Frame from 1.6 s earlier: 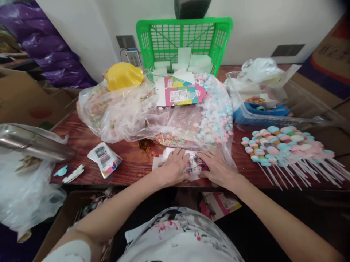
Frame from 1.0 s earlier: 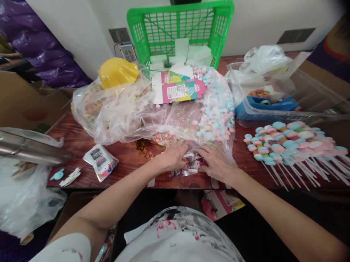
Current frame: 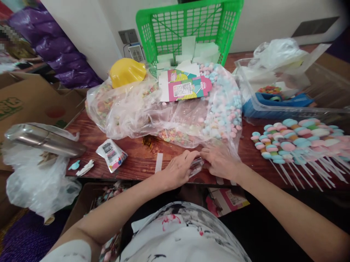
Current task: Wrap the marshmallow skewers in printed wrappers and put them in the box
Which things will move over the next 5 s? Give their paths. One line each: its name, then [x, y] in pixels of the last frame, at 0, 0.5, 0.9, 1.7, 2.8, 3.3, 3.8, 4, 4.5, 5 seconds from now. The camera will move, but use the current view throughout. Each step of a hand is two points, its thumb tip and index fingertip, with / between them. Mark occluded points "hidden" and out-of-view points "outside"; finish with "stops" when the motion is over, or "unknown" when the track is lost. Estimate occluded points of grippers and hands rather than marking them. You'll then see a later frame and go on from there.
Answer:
stack of printed wrappers: [194, 167] [194, 158] [194, 165] [197, 162] [192, 160] stops
marshmallow skewer with blue end: hidden hidden hidden hidden hidden hidden [275, 150] [253, 155] [217, 163] [208, 164]
left hand: [190, 169]/[201, 154] [187, 163]/[188, 162] [190, 173]/[192, 166] [193, 169]/[196, 154] [187, 161]/[191, 161] [184, 163]/[187, 165] [183, 158]/[184, 163] [183, 161]/[184, 163] [182, 159]/[176, 161] [180, 161]/[179, 163]
right hand: [208, 162]/[200, 160] [205, 155]/[206, 141] [196, 167]/[193, 152] [220, 167]/[205, 152] [329, 157]/[330, 153] unknown

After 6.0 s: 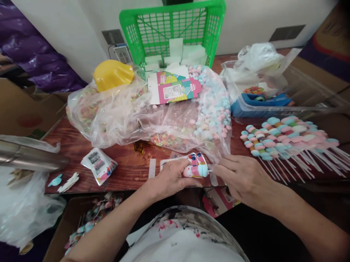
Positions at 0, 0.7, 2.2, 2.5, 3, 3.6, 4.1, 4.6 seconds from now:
marshmallow skewer with blue end: [191, 171] [190, 181] [138, 221] [126, 211] [108, 197] [135, 187] [157, 176] [160, 176]
clear printed wrapper: [190, 170] [189, 182] [138, 221] [126, 211] [108, 197] [135, 187] [157, 176] [160, 176]
gold twist tie: hidden hidden hidden hidden hidden [134, 166] [153, 164] [158, 163]
left hand: [202, 185]/[195, 173] [197, 169]/[196, 173] [154, 200]/[153, 213] [138, 192]/[144, 194] [109, 178]/[115, 180] [143, 169]/[147, 174] [161, 170]/[166, 169] [164, 167]/[166, 170]
right hand: [229, 173]/[215, 176] [206, 161]/[204, 166] [164, 188]/[162, 195] [146, 181]/[153, 189] [141, 168]/[142, 169] [149, 172]/[131, 174] [167, 170]/[154, 153] [169, 172]/[169, 172]

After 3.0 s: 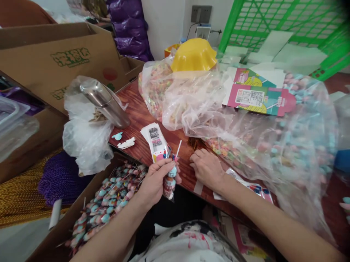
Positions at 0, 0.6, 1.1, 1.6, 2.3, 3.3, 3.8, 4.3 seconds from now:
marshmallow skewer with blue end: [170, 182] [206, 192] [234, 194] [236, 195] [243, 246] [321, 178] [276, 224] [144, 201]
clear printed wrapper: [170, 182] [206, 192] [234, 194] [236, 195] [243, 246] [321, 178] [276, 224] [144, 201]
gold twist tie: hidden [213, 168] [232, 177] [236, 179] [275, 245] [330, 214] [290, 206] hidden
left hand: [176, 164]/[177, 167] [219, 177]/[217, 183] [244, 191]/[242, 191] [249, 190]/[246, 194] outside/[266, 260] outside [304, 220]/[287, 198] [147, 194]/[147, 194]
right hand: [193, 163]/[193, 165] [228, 186]/[211, 178] [245, 193]/[245, 168] [248, 197]/[247, 197] outside [342, 220]/[342, 234] [309, 216]/[297, 217] [230, 256]/[229, 255]

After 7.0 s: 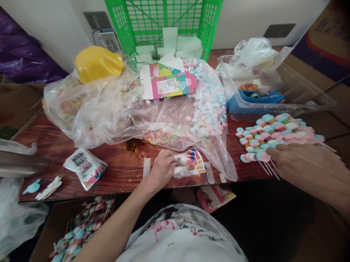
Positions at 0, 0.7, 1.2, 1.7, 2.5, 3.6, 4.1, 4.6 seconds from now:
marshmallow skewer with pink end: [255, 156] [229, 164] [209, 169] [195, 168] [194, 175] [194, 182] [189, 178] [190, 177]
clear printed wrapper: hidden [180, 160] [179, 162] [181, 163] [187, 174] [192, 182] [187, 178] [187, 177]
left hand: [176, 161]/[178, 166] [176, 161]/[178, 163] [175, 161]/[178, 162] [180, 164]/[181, 166] [199, 188]/[191, 179] [206, 202]/[204, 181] [192, 195]/[186, 188] [178, 180]/[182, 177]

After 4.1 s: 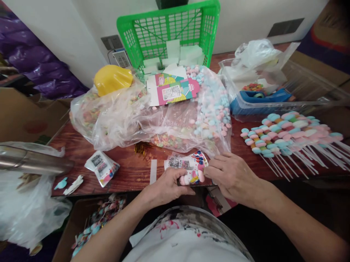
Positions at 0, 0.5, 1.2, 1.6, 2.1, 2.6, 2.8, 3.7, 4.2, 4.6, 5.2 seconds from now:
marshmallow skewer with pink end: [191, 177] [192, 176] [193, 177] [193, 181] [192, 183] [194, 187] [192, 183] [191, 185] [193, 189] [193, 190] [194, 188]
clear printed wrapper: [190, 177] [190, 176] [191, 177] [192, 182] [191, 183] [191, 188] [189, 184] [188, 186] [191, 190] [191, 192] [192, 188]
left hand: [194, 193]/[189, 186] [182, 179]/[186, 176] [197, 189]/[191, 181] [198, 202]/[194, 189] [204, 199]/[195, 187] [202, 215]/[198, 194] [203, 211]/[192, 196] [205, 207]/[200, 191] [210, 215]/[199, 198] [206, 226]/[197, 201] [213, 211]/[200, 199]
right hand: [211, 171]/[209, 178] [215, 172]/[208, 176] [213, 168]/[211, 175] [208, 166]/[213, 174] [208, 181]/[204, 185] [210, 177]/[208, 186] [211, 172]/[210, 181] [207, 176]/[206, 184] [209, 180]/[207, 185] stops

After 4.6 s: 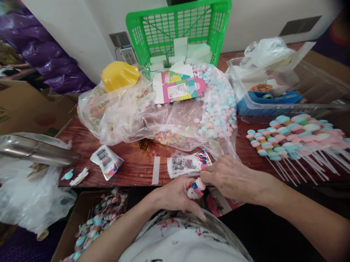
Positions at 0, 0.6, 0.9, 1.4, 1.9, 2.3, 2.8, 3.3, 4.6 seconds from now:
marshmallow skewer with pink end: [196, 188] [198, 186] [199, 190] [200, 179] [201, 181] [203, 183] [201, 188] [195, 191] [166, 179]
clear printed wrapper: [194, 190] [196, 186] [196, 190] [197, 180] [198, 183] [201, 184] [200, 189] [195, 191] [166, 179]
left hand: [209, 225]/[200, 199] [217, 210]/[203, 198] [218, 219]/[202, 200] [208, 199]/[206, 179] [210, 204]/[207, 193] [214, 198]/[214, 188] [219, 204]/[214, 192] [204, 180]/[203, 187] [166, 174]/[175, 180]
right hand: [213, 179]/[209, 183] [213, 180]/[211, 182] [223, 178]/[215, 184] [228, 170]/[219, 173] [234, 169]/[222, 173] [234, 178]/[224, 182] [216, 189]/[209, 189] [209, 173]/[207, 181] [173, 173]/[164, 173]

